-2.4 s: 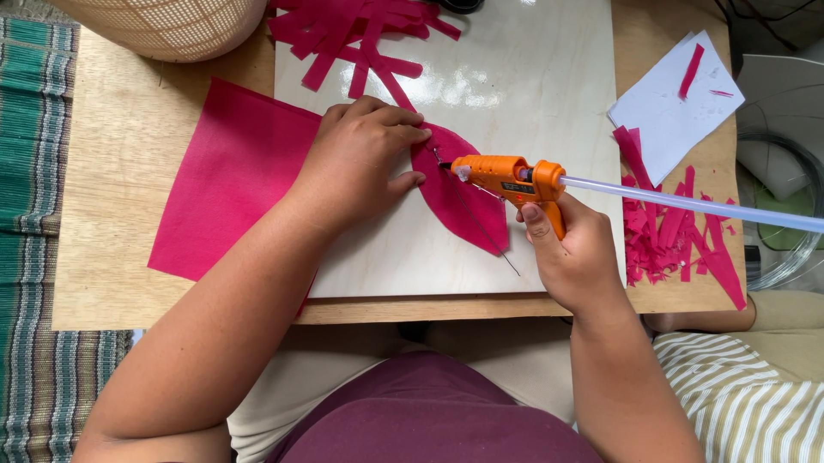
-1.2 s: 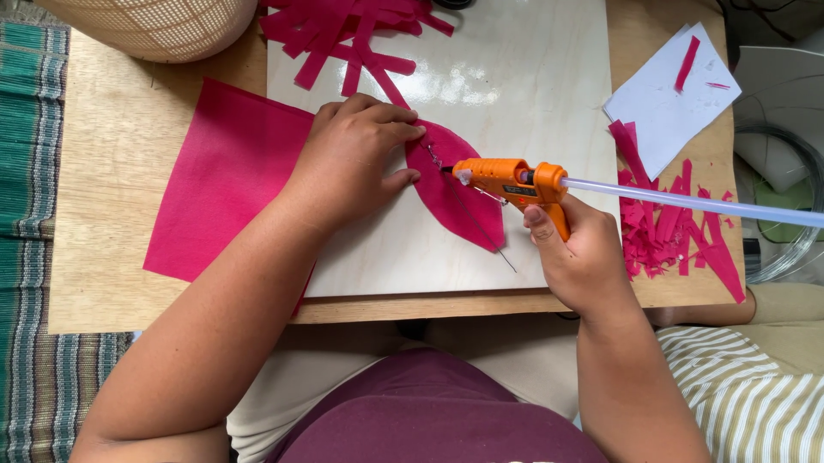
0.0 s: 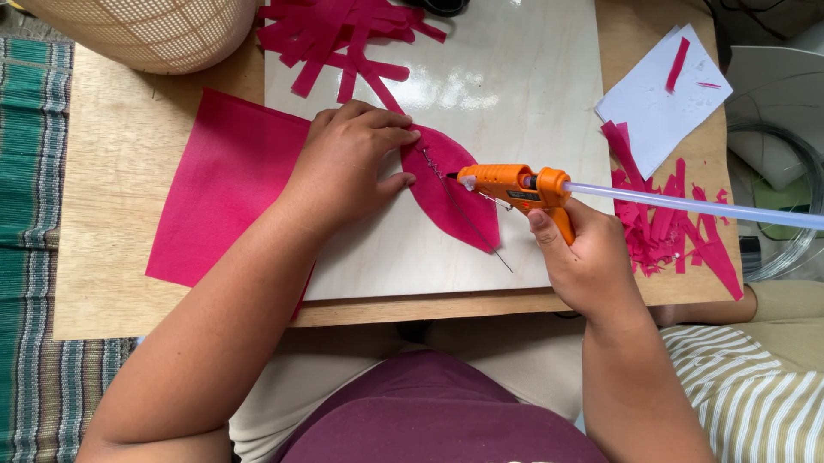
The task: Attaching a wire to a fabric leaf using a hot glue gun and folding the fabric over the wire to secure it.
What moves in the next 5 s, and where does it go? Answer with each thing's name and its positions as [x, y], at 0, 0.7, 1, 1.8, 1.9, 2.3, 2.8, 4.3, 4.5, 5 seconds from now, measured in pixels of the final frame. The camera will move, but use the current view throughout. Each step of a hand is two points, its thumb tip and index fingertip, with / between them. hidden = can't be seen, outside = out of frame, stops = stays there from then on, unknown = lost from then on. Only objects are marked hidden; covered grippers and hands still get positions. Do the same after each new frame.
orange hot glue gun: [520, 188] [519, 190] [514, 193] [521, 187] [519, 187] [521, 187] [516, 200] [701, 127] [687, 131] [651, 134]
right hand: [530, 211]/[539, 244] [530, 205]/[535, 246] [528, 209]/[533, 249] [534, 204]/[534, 245] [532, 205]/[534, 246] [535, 207]/[532, 239] [529, 221]/[536, 254] [691, 184]/[726, 135] [686, 182]/[714, 140] [649, 181]/[679, 146]

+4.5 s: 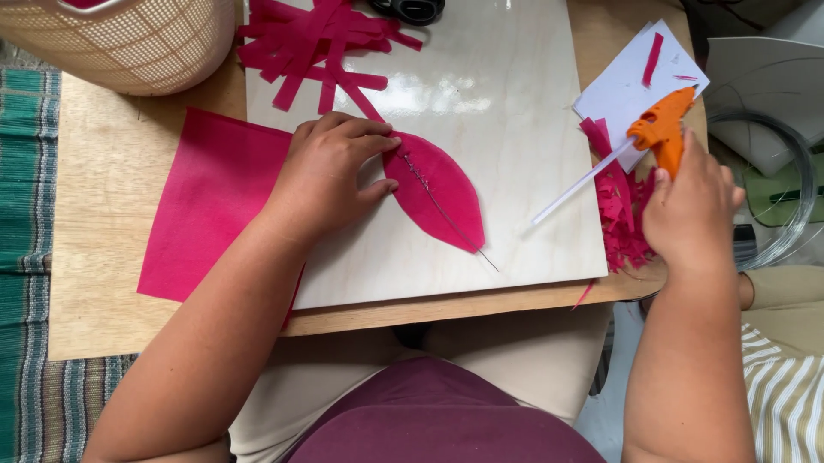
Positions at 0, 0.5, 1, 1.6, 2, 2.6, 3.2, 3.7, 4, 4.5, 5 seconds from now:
orange hot glue gun: [662, 126] [628, 132] [619, 143] stops
pink fabric leaf with wire: [435, 192] [435, 191] [428, 195] [426, 199] [429, 210] [425, 208] [421, 203] [420, 196] stops
narrow pink fabric strip: [362, 102] [362, 102] [362, 102] [386, 98] [395, 112] [426, 152] [439, 203] [431, 210] [430, 213] stops
left hand: [387, 187]/[393, 142] [387, 187]/[393, 144] [383, 190]/[386, 146] [383, 193]/[392, 136] [385, 196]/[391, 143] [386, 196]/[391, 164] stops
right hand: [665, 176]/[689, 133] [630, 178]/[657, 141] [478, 222]/[473, 199] [448, 190]/[446, 171] [411, 162]/[408, 149] [419, 185]/[417, 178] [428, 198]/[428, 200] [430, 203]/[432, 209] [436, 200]/[432, 211] [434, 205]/[431, 211] [431, 209]/[437, 214]

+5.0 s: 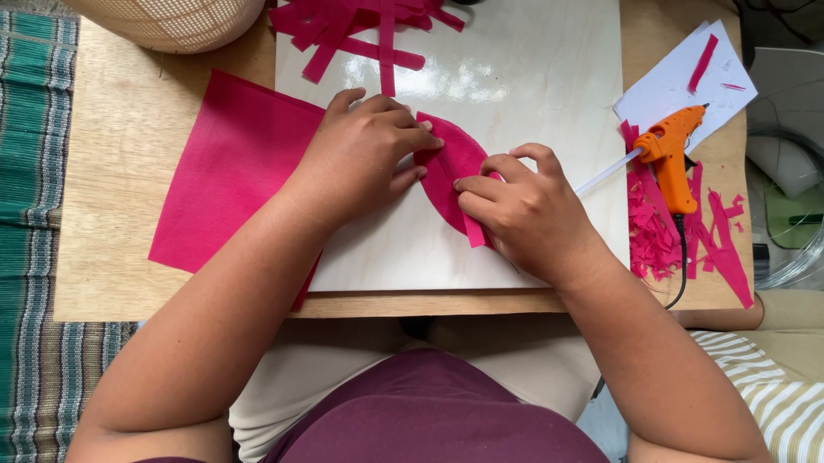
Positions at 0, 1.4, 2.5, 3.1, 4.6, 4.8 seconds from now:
orange hot glue gun: [666, 147] [666, 147] [666, 147] [666, 147] [707, 129] [716, 133]
pink fabric leaf with wire: [452, 177] [445, 175] [455, 176] [466, 183] [475, 163] [475, 163]
narrow pink fabric strip: [458, 199] [448, 179] [457, 183] [470, 198] [487, 226] [490, 223]
left hand: [416, 168]/[427, 149] [413, 169]/[426, 139] [416, 169]/[426, 143] [418, 165]/[428, 146] [455, 217]/[475, 208] [462, 212]/[471, 203]
right hand: [465, 196]/[470, 202] [478, 207]/[456, 184] [492, 229]/[466, 203] [528, 249]/[522, 219] [685, 175]/[744, 136] [658, 195]/[748, 140]

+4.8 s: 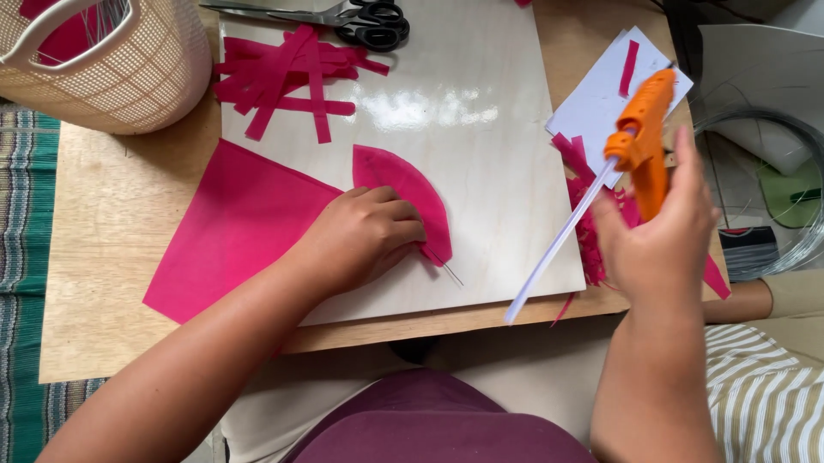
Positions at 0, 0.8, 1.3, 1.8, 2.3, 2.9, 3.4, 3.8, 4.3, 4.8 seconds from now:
orange hot glue gun: [642, 132] [474, 178] [614, 153] [795, 272] [646, 222] [482, 168] [554, 178] [578, 191] [535, 199] [609, 185]
pink fabric leaf with wire: [407, 195] [393, 191] [394, 189] [385, 195] [390, 213] stops
narrow pink fabric strip: [429, 251] [382, 183] [363, 148] [399, 239] stops
rectangular pink fabric sheet: [242, 229] [242, 229] [242, 229] [242, 229] [242, 229] [228, 239] [241, 276] stops
left hand: [408, 243]/[415, 233] [378, 194]/[391, 174] [386, 202]/[385, 142] [385, 195]/[335, 87] [367, 164]/[317, 87] [343, 145]/[346, 82] [298, 71]/[322, 32] [392, 233]/[412, 185] [492, 276]/[480, 265] [273, 270]/[284, 276]
right hand: [603, 201]/[678, 135] [438, 267]/[513, 166] [539, 230]/[649, 150] [766, 253]/[778, 251] [804, 287]/[823, 262] [433, 250]/[528, 161] [479, 252]/[595, 177] [497, 255]/[624, 198] [484, 255]/[587, 211] [533, 246]/[654, 201]

